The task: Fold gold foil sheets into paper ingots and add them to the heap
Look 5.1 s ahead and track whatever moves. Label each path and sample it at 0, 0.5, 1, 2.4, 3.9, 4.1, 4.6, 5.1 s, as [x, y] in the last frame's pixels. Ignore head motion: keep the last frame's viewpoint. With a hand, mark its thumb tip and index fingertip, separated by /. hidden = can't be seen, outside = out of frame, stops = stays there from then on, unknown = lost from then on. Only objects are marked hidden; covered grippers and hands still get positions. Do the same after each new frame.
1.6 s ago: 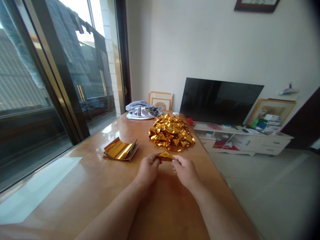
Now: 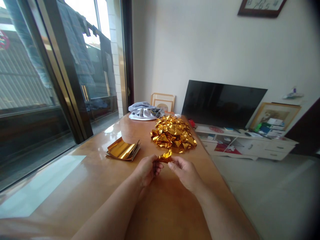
folded gold foil ingot: [166, 157] [165, 158] [170, 169] [169, 163] [170, 170] [170, 170] [172, 166] [169, 162]
left hand: [159, 157]/[163, 161] [161, 156]/[160, 155] [165, 159]/[165, 159] [167, 166]/[167, 170] [164, 163]/[164, 166] [164, 163]/[164, 166] [169, 170]/[169, 174] [167, 167]/[168, 171]
right hand: [170, 163]/[167, 159] [171, 163]/[166, 160] [176, 163]/[177, 168] [175, 166]/[176, 170] [174, 166]/[174, 171] [174, 165]/[175, 170] [176, 161]/[177, 166] [173, 165]/[175, 170]

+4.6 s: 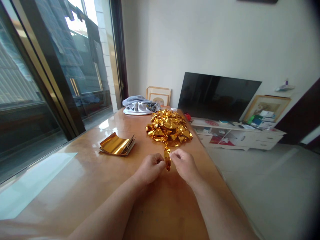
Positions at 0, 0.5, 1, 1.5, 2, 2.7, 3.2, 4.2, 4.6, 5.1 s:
folded gold foil ingot: [167, 159] [164, 155] [165, 155] [170, 152] [166, 154] [167, 157] [164, 162] [165, 163] [166, 164] [167, 168]
left hand: [164, 164]/[164, 167] [162, 161]/[163, 165] [161, 160]/[163, 163] [166, 160]/[166, 148] [164, 158]/[169, 153] [167, 159]/[170, 155] [164, 155]/[164, 160] [165, 157]/[167, 159] [166, 158]/[167, 160] [165, 159]/[167, 162]
right hand: [171, 154]/[172, 160] [168, 158]/[171, 163] [169, 160]/[172, 165] [175, 155]/[176, 157] [171, 155]/[174, 160] [169, 154]/[169, 156] [167, 159]/[165, 162] [168, 158]/[166, 162] [168, 159]/[167, 162] [169, 160]/[169, 165]

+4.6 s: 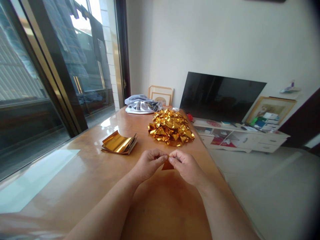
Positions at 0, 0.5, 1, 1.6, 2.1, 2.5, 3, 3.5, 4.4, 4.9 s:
folded gold foil ingot: [168, 164] [169, 167] [169, 168] [170, 159] [170, 169] [169, 166] [167, 165] [166, 155] [164, 153] [164, 150]
left hand: [168, 158]/[169, 160] [167, 159]/[168, 162] [164, 159]/[167, 162] [169, 160]/[175, 157] [169, 160]/[168, 161] [170, 160]/[167, 161] [170, 159]/[167, 161] [164, 158]/[165, 160] [156, 153]/[160, 151] [157, 156]/[162, 146]
right hand: [170, 158]/[169, 162] [171, 160]/[171, 164] [170, 160]/[170, 164] [173, 155]/[173, 158] [172, 159]/[173, 164] [172, 158]/[172, 159] [171, 157]/[170, 161] [174, 152]/[174, 159] [174, 154]/[173, 160] [174, 156]/[169, 150]

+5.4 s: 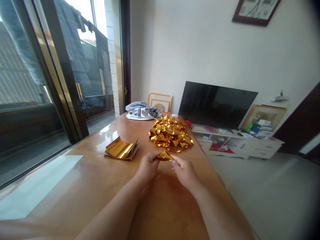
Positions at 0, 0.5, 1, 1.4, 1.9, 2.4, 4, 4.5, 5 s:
folded gold foil ingot: [165, 156] [164, 158] [164, 158] [166, 161] [168, 158] [170, 151] [175, 147] [176, 149] [176, 149]
left hand: [159, 161]/[166, 154] [158, 163]/[165, 156] [158, 164]/[166, 158] [158, 159]/[162, 156] [156, 152]/[158, 157] [149, 147]/[152, 152] [113, 137]/[117, 140] [114, 142]/[116, 143] [125, 156]/[123, 155]
right hand: [174, 162]/[169, 154] [173, 163]/[167, 159] [172, 163]/[168, 163] [176, 161]/[175, 169] [178, 160]/[178, 167] [178, 155]/[177, 163] [183, 144]/[182, 143] [181, 156]/[180, 158] [175, 166]/[173, 168]

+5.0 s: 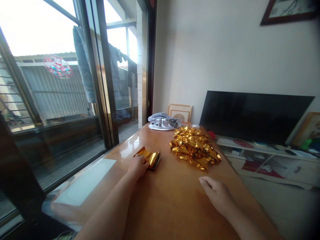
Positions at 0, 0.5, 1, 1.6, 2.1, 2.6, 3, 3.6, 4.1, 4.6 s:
gold foil sheet with white back: [147, 156] [147, 155] [157, 150] [190, 180] [194, 185] [195, 187] [193, 186] stops
left hand: [149, 164]/[147, 163] [146, 160]/[146, 163] [157, 155]/[160, 153] [175, 159]/[184, 167] [192, 202]/[189, 185] [185, 200]/[186, 201] [186, 199]/[186, 202] [187, 196]/[184, 201] [186, 193]/[181, 200] [188, 195]/[181, 199]
right hand: [201, 182]/[199, 184] [201, 182]/[198, 184] [203, 176]/[200, 175] [198, 182]/[194, 182] [198, 184]/[201, 170] [204, 184]/[202, 181] [203, 206]/[204, 208] [205, 200]/[208, 206] [204, 200]/[207, 204] [203, 199]/[207, 204]

